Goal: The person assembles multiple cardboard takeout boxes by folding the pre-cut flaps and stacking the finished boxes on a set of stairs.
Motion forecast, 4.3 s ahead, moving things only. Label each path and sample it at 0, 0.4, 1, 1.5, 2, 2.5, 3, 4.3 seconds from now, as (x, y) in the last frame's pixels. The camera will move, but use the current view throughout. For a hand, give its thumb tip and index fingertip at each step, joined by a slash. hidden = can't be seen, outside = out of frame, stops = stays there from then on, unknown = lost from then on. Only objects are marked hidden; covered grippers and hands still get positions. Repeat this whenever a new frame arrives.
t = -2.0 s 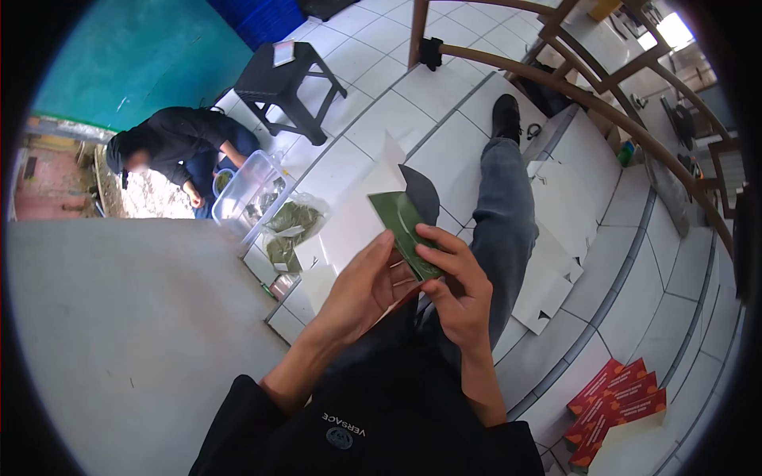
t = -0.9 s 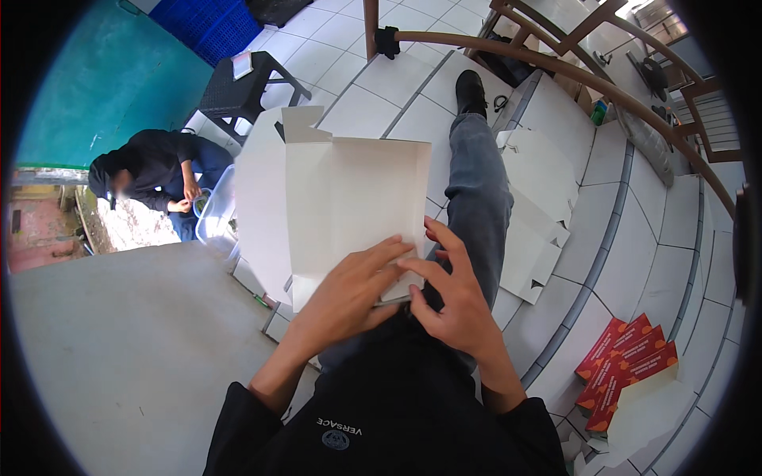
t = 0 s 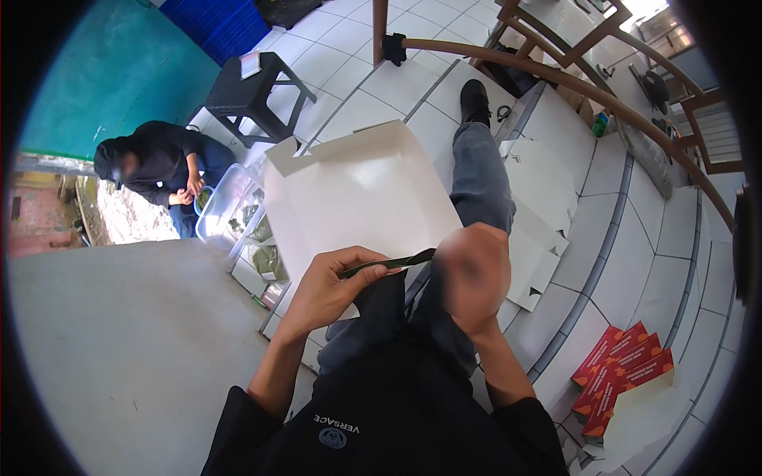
red and green cardboard takeout box: (355, 208) (346, 205) (358, 213) (435, 208) (469, 269) (476, 263) (582, 195) (514, 223)
left hand: (383, 266)/(384, 265) (380, 281)/(383, 274) (315, 224)/(281, 194) (415, 281)/(398, 256) (408, 284)/(374, 286) (397, 335)/(415, 237) outside/(509, 326) unknown
right hand: (431, 262)/(434, 254) (409, 281)/(400, 267) (357, 305)/(352, 282) (413, 257)/(411, 229) (425, 280)/(442, 250) (452, 329)/(442, 298) (559, 278)/(558, 253) (478, 274)/(474, 261)

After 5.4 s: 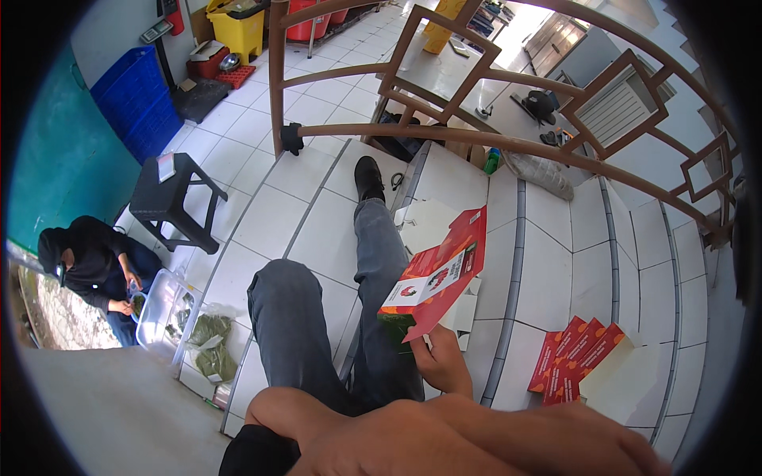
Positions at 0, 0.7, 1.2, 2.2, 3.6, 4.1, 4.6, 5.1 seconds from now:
red and green cardboard takeout box: (435, 280) (400, 286) (422, 297) (377, 326) (606, 391) (612, 385) stops
red and green cardboard takeout box: (429, 226) (429, 226) (429, 226) (429, 226) (429, 226) (429, 226) (429, 226) (437, 259)
left hand: outside (378, 336)/(378, 323) (457, 348)/(429, 318) (401, 336)/(399, 332) (386, 312)/(386, 310) (381, 316)/(379, 314) (355, 312)/(352, 313) (414, 283)/(402, 266)
right hand: (415, 328)/(408, 318) (401, 350)/(401, 316) (477, 317)/(475, 317) (419, 319)/(417, 328) (614, 416)/(602, 434) (569, 371)/(592, 369) (431, 306)/(459, 308) (437, 299)/(466, 302)

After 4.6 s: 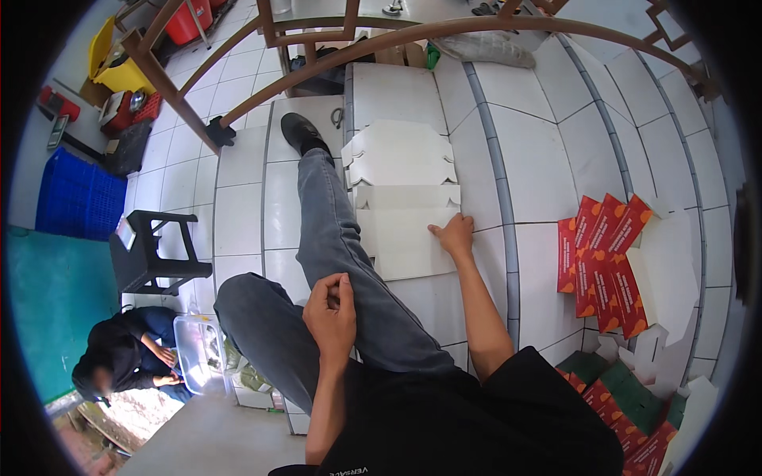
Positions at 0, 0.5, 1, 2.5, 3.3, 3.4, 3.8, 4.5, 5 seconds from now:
red and green cardboard takeout box: (402, 200) (400, 189) (401, 162) (259, 395) (229, 453) (232, 433) (220, 426) (188, 422) (178, 373)
left hand: (345, 277)/(344, 278) (394, 219)/(375, 206) (377, 196)/(353, 190) (283, 355)/(280, 356) (296, 319)/(292, 325) (289, 309)/(274, 310) (281, 288)/(291, 291) (267, 290)/(280, 293) (242, 311)/(257, 311)
right hand: (430, 226)/(459, 216) (433, 217)/(465, 207) (454, 173)/(460, 175) (363, 293)/(372, 291) (393, 267)/(418, 278) (387, 263)/(413, 275) (369, 304)/(353, 294) (328, 328)/(323, 318) (319, 346)/(311, 318)

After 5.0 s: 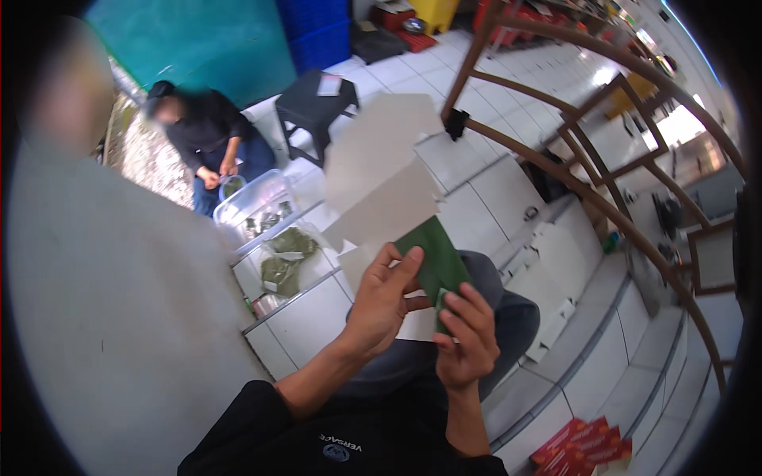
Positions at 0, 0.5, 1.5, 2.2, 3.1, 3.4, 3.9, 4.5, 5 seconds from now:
red and green cardboard takeout box: (393, 226) (401, 231) (362, 263) (376, 246) (410, 272) (414, 256) (423, 258) (463, 256) (467, 257)
left hand: (414, 247)/(415, 259) (404, 256)/(418, 254) (404, 264)/(409, 292) (381, 255)/(396, 238) (410, 301)/(428, 268) (428, 303)/(433, 285) (436, 276)/(440, 264) (472, 326)/(477, 319) (480, 310)/(479, 307)
right hand: (436, 328)/(451, 308) (418, 321)/(436, 302) (431, 286)/(435, 280) (389, 319)/(409, 302) (431, 301)/(437, 283) (434, 301)/(435, 287) (421, 330)/(417, 320) (505, 353)/(527, 325) (508, 328)/(521, 322)

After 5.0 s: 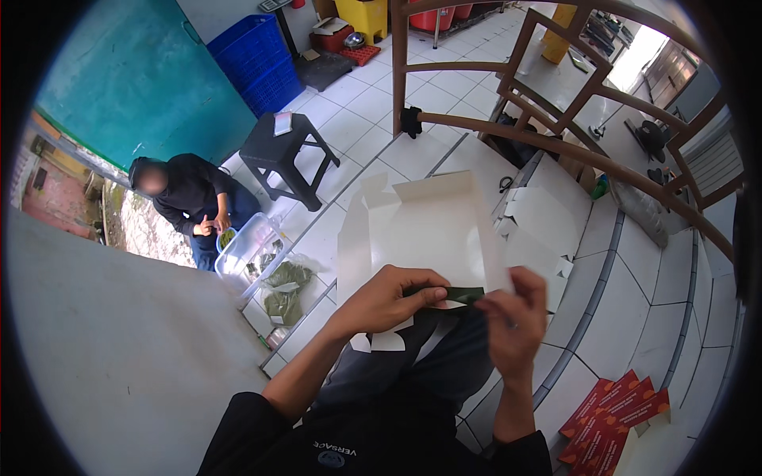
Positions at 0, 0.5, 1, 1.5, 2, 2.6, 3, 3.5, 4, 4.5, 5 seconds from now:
red and green cardboard takeout box: (419, 244) (416, 243) (427, 236) (438, 270) (404, 252) (449, 232) (496, 221) (503, 255) (451, 210) (324, 260) (400, 203)
left hand: (444, 292)/(448, 288) (463, 296)/(464, 294) (417, 241)/(388, 214) (460, 262)/(467, 233) (399, 254)/(403, 237) (444, 276)/(420, 220) (452, 275)/(449, 251) (497, 280)/(487, 248) (407, 237)/(367, 212) (411, 280)/(389, 252) (421, 284)/(422, 278)
right hand: (480, 302)/(489, 293) (484, 301)/(484, 287) (423, 317)/(422, 295) (497, 252)/(470, 234) (431, 245)/(429, 228) (499, 234)/(485, 231) (520, 245)/(506, 251) (526, 261)/(502, 236) (437, 303)/(423, 279) (359, 365)/(355, 350) (425, 279)/(449, 252)

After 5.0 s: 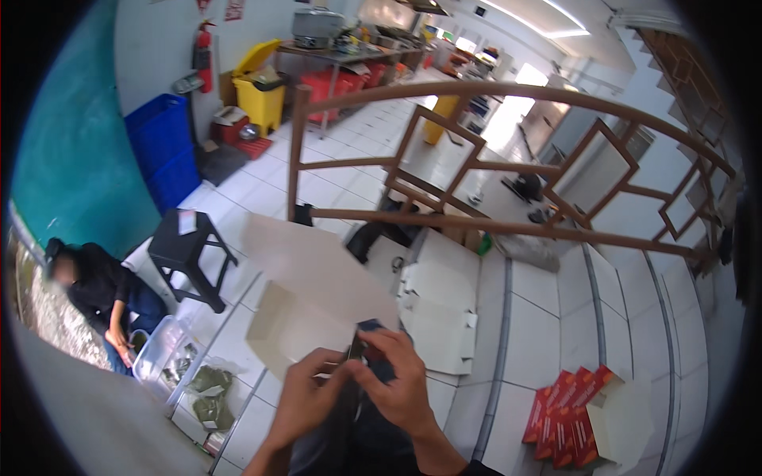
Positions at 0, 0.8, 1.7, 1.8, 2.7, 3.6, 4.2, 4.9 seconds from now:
red and green cardboard takeout box: (316, 303) (298, 345) (470, 295) (580, 317) (621, 412) stops
red and green cardboard takeout box: (438, 319) (438, 319) (438, 319) (438, 319) (438, 319) (428, 319) (413, 317) (424, 359)
left hand: (346, 368)/(345, 363) (352, 376)/(346, 374) (315, 346)/(323, 339) (350, 326)/(354, 319) (370, 352)/(361, 333) (374, 361)/(365, 341) (419, 351)/(400, 334) (418, 382)/(413, 374)
right hand: (349, 363)/(364, 336) (358, 366)/(368, 369) (492, 342)/(490, 325) (589, 371)/(581, 352) (591, 413)/(598, 409) (392, 329)/(401, 334) (404, 361)/(397, 357) (406, 401)/(389, 389)

